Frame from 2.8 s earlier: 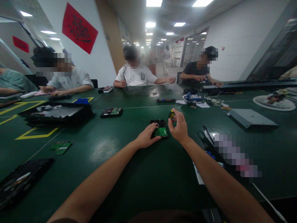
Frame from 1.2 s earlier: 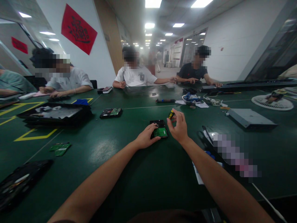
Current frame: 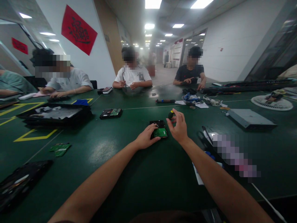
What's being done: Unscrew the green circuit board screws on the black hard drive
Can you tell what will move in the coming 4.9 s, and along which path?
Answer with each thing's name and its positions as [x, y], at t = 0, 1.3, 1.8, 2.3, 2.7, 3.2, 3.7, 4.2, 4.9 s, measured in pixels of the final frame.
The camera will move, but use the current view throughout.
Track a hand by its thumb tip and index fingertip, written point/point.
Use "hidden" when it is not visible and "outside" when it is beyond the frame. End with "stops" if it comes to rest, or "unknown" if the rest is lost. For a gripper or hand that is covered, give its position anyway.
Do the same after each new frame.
yellow and black screwdriver: [170, 116] [170, 116] [170, 117] [170, 116] [170, 117] [177, 120] [170, 125] hidden hidden
right hand: [169, 119]/[173, 108] [169, 120]/[172, 108] [169, 120]/[172, 109] [169, 120]/[172, 108] [168, 121]/[172, 108] [175, 116]/[175, 115] [171, 125]/[169, 123] [170, 125]/[169, 126] [169, 127]/[170, 128]

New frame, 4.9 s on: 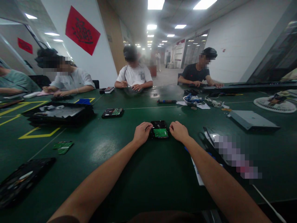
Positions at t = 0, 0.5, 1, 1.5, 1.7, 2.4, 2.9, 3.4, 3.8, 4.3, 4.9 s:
black hard drive with green circuit board: [160, 130] [160, 130] [159, 130] [159, 130] [159, 130] [159, 136] stops
yellow and black screwdriver: hidden hidden hidden hidden hidden hidden hidden [172, 129] [172, 130] [173, 129] [179, 123]
left hand: [152, 125]/[153, 126] [151, 124]/[150, 130] [151, 126]/[151, 127] [149, 129]/[153, 125] [149, 129]/[153, 125] [150, 141]/[149, 138] [152, 149]/[158, 132] [152, 149]/[157, 133] [152, 149]/[157, 133] [152, 149]/[157, 133] [155, 148]/[156, 132]
right hand: [170, 127]/[171, 128] [171, 127]/[171, 128] [171, 127]/[171, 128] [170, 127]/[171, 128] [170, 127]/[170, 128] [173, 126]/[174, 127] [171, 127]/[171, 128] [168, 131]/[168, 132] [168, 132]/[168, 132] [168, 130]/[168, 131] [176, 121]/[173, 119]

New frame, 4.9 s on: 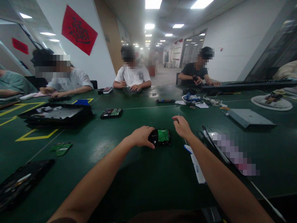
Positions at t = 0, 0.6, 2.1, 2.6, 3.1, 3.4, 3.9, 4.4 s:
yellow and black screwdriver: [178, 122] [178, 118] [149, 111] [149, 112] [150, 115] stops
left hand: [154, 148]/[156, 131] [153, 152]/[155, 135] [153, 114]/[151, 111] [154, 115]/[152, 113] [155, 118]/[153, 115] [154, 117]/[152, 115] [153, 116]/[151, 113] [156, 117]/[154, 111]
right hand: [176, 121]/[172, 118] [175, 117]/[176, 109] [168, 112]/[167, 110] [160, 127]/[162, 125] [157, 134]/[160, 128] stops

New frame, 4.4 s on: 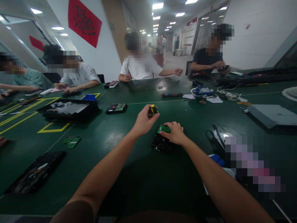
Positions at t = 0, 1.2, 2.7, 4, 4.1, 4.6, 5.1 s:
yellow and black screwdriver: [153, 111] [153, 112] [154, 112] [156, 113] [156, 113] [156, 114] [160, 115]
left hand: [159, 114]/[157, 108] [159, 115]/[157, 109] [159, 115]/[157, 110] [161, 115]/[160, 108] [161, 114]/[161, 110] [159, 114]/[162, 107] [165, 108]/[164, 108]

